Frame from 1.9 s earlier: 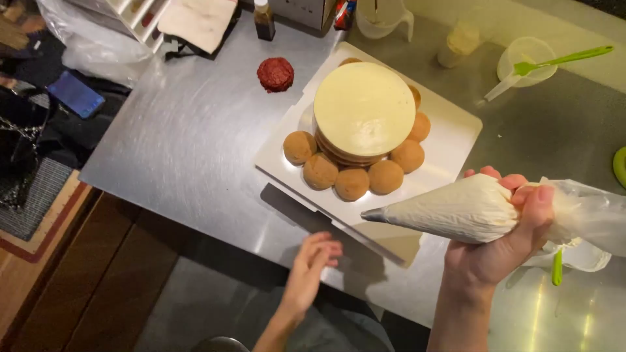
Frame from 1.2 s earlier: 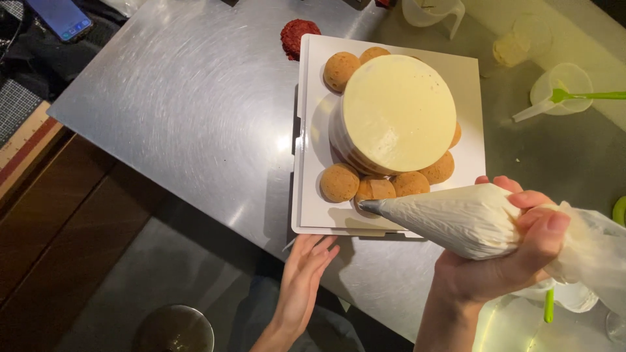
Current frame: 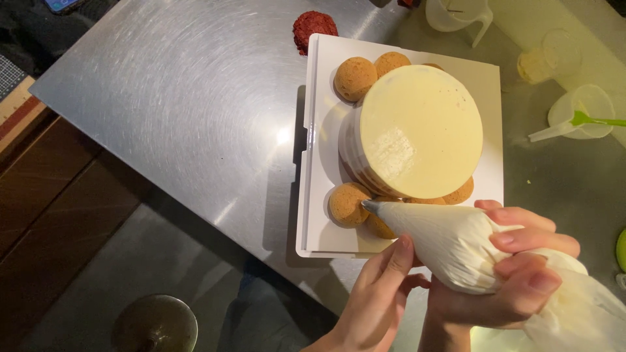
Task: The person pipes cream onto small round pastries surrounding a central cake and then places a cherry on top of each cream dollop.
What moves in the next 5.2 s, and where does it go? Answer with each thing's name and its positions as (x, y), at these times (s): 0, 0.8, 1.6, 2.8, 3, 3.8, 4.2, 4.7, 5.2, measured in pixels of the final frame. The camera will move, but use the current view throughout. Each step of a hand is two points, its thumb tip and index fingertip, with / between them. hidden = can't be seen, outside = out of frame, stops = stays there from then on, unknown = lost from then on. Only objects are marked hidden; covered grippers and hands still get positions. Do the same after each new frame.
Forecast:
piping bag of white cream: (474, 249) (463, 238) (447, 232) (445, 220) (442, 214) (463, 220) (476, 224) (462, 210) (456, 205)
white board with cake and pastries: (401, 154) (398, 149) (391, 146) (393, 141) (392, 138) (399, 156) stops
left hand: (405, 235)/(439, 237) (393, 224)/(430, 228) (375, 222)/(412, 222) (379, 211)/(415, 214) (380, 203)/(417, 202) (314, 219)/(307, 199) (321, 218)/(312, 193) stops
right hand: (553, 275)/(501, 250) (541, 270)/(484, 269) (512, 254)/(471, 259) (512, 231)/(469, 246) (514, 227)/(470, 232) unknown

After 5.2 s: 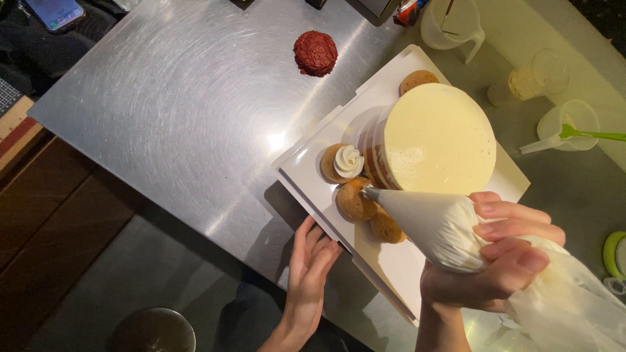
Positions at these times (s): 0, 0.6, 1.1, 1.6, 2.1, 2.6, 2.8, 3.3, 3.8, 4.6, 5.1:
piping bag of white cream: (466, 235) (458, 243) (457, 251) (466, 249) (471, 238) (523, 249) (490, 249) (475, 239) (473, 237) (468, 248) (474, 252)
left hand: (329, 242)/(315, 214) (330, 243)/(316, 215) (331, 245)/(316, 215) (330, 243)/(317, 213) (330, 243)/(318, 213) (321, 226)/(312, 199) (322, 225)/(313, 194) (324, 227)/(312, 195) stops
right hand: (538, 254)/(490, 257) (530, 263)/(482, 271) (531, 268)/(485, 277) (545, 268)/(496, 273) (549, 259)/(499, 264) outside/(549, 273) (580, 280)/(520, 273) (552, 265)/(498, 270) (550, 261)/(499, 264) (543, 270)/(493, 278) (554, 274)/(501, 284)

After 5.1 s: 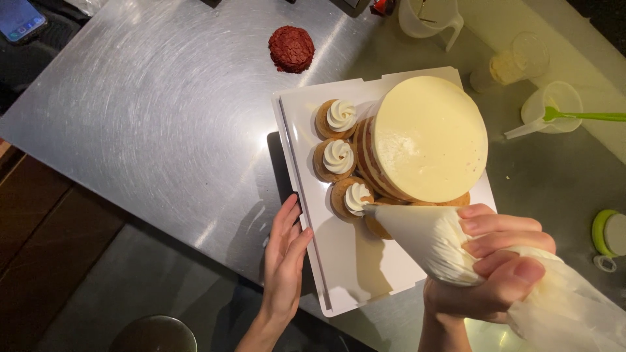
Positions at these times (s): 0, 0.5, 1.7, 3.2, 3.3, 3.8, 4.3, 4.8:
piping bag of white cream: (457, 247) (462, 239) (489, 254) (475, 259) (476, 262) (479, 266) (488, 264) (524, 286)
left hand: (308, 232)/(295, 198) (308, 232)/(295, 199) (302, 223)/(291, 193) (307, 231)/(293, 200) (306, 231)/(294, 200) (306, 230)/(293, 199) (306, 229)/(293, 198) (247, 215)/(274, 190)
right hand: (535, 268)/(485, 279) (544, 259)/(494, 266) (571, 277)/(516, 277) (566, 287)/(508, 286) (565, 288)/(507, 287) (564, 291)/(507, 296) (579, 287)/(520, 290) outside/(568, 311)

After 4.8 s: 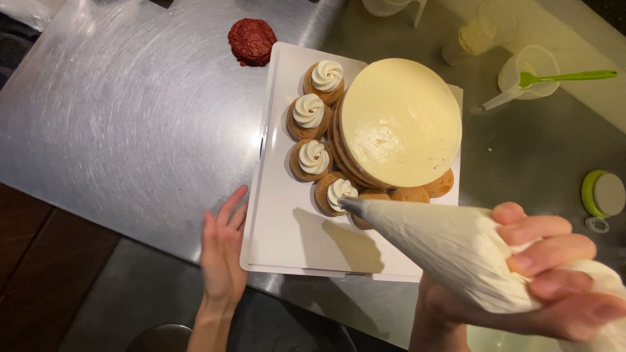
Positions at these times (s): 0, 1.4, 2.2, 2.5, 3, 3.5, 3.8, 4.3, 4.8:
piping bag of white cream: (489, 259) (472, 241) (463, 256) (466, 258) (475, 251) (513, 270) (488, 266) (476, 262) (475, 258)
left hand: (215, 217)/(246, 189) (268, 235)/(265, 209) (269, 234)/(265, 207) (267, 233)/(267, 206) (261, 231)/(259, 202) (274, 233)/(264, 199) (291, 239)/(284, 216) stops
right hand: (597, 325)/(532, 280) (568, 263)/(505, 268) (551, 277)/(494, 284) (552, 275)/(496, 286) (568, 274)/(506, 280) outside/(551, 304) (588, 301)/(519, 298) (572, 293)/(509, 288) (575, 289)/(509, 286)

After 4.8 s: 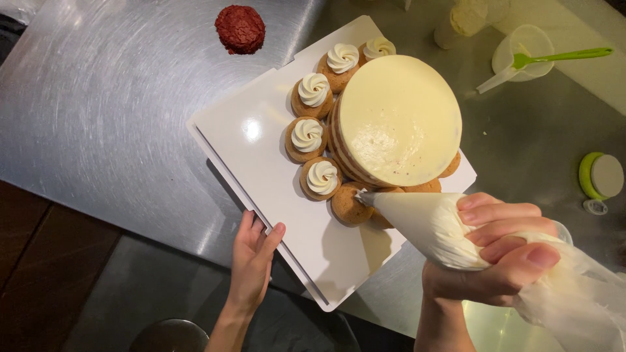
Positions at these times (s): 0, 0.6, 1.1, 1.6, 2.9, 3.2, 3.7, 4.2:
piping bag of white cream: (458, 233) (452, 245) (451, 253) (463, 248) (505, 237) (530, 252) (510, 277) (499, 247)
white board with cake and pastries: (340, 157) (341, 157) (340, 157) (337, 156) (330, 163) (345, 201) (345, 201) (326, 156)
left hand: (282, 224)/(276, 200) (283, 224)/(275, 198) (282, 224)/(274, 199) (280, 224)/(271, 198) (253, 211)/(215, 178) (369, 266)/(362, 192) (444, 292)/(476, 245) (250, 179)/(222, 148)
right hand: (554, 257)/(492, 259) (547, 273)/(482, 275) (545, 281)/(483, 286) (560, 275)/(493, 281) (600, 229)/(532, 244) outside/(553, 224) (592, 284)/(520, 242) (579, 233)/(517, 235)

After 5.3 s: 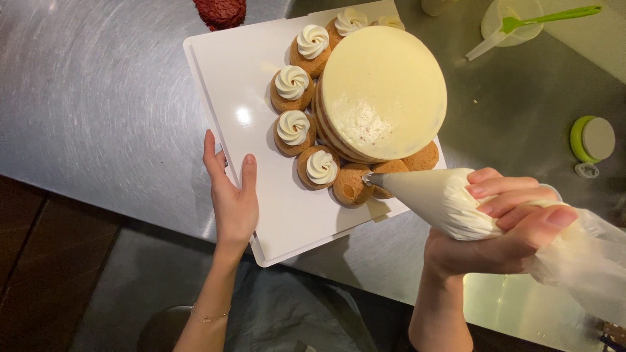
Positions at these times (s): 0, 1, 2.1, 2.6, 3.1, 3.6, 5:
piping bag of white cream: (468, 205) (452, 215) (456, 222) (458, 213) (483, 223) (471, 224) (459, 242)
left hand: (247, 158)/(210, 134) (247, 157)/(211, 133) (245, 153)/(208, 128) (226, 151)/(202, 127) (234, 170)/(206, 141) stops
right hand: (568, 215)/(499, 220) (551, 231)/(487, 240) (552, 233)/(488, 247) (562, 249)/(490, 236) (591, 243)/(511, 244) (571, 237)/(500, 241) (560, 263)/(493, 271)

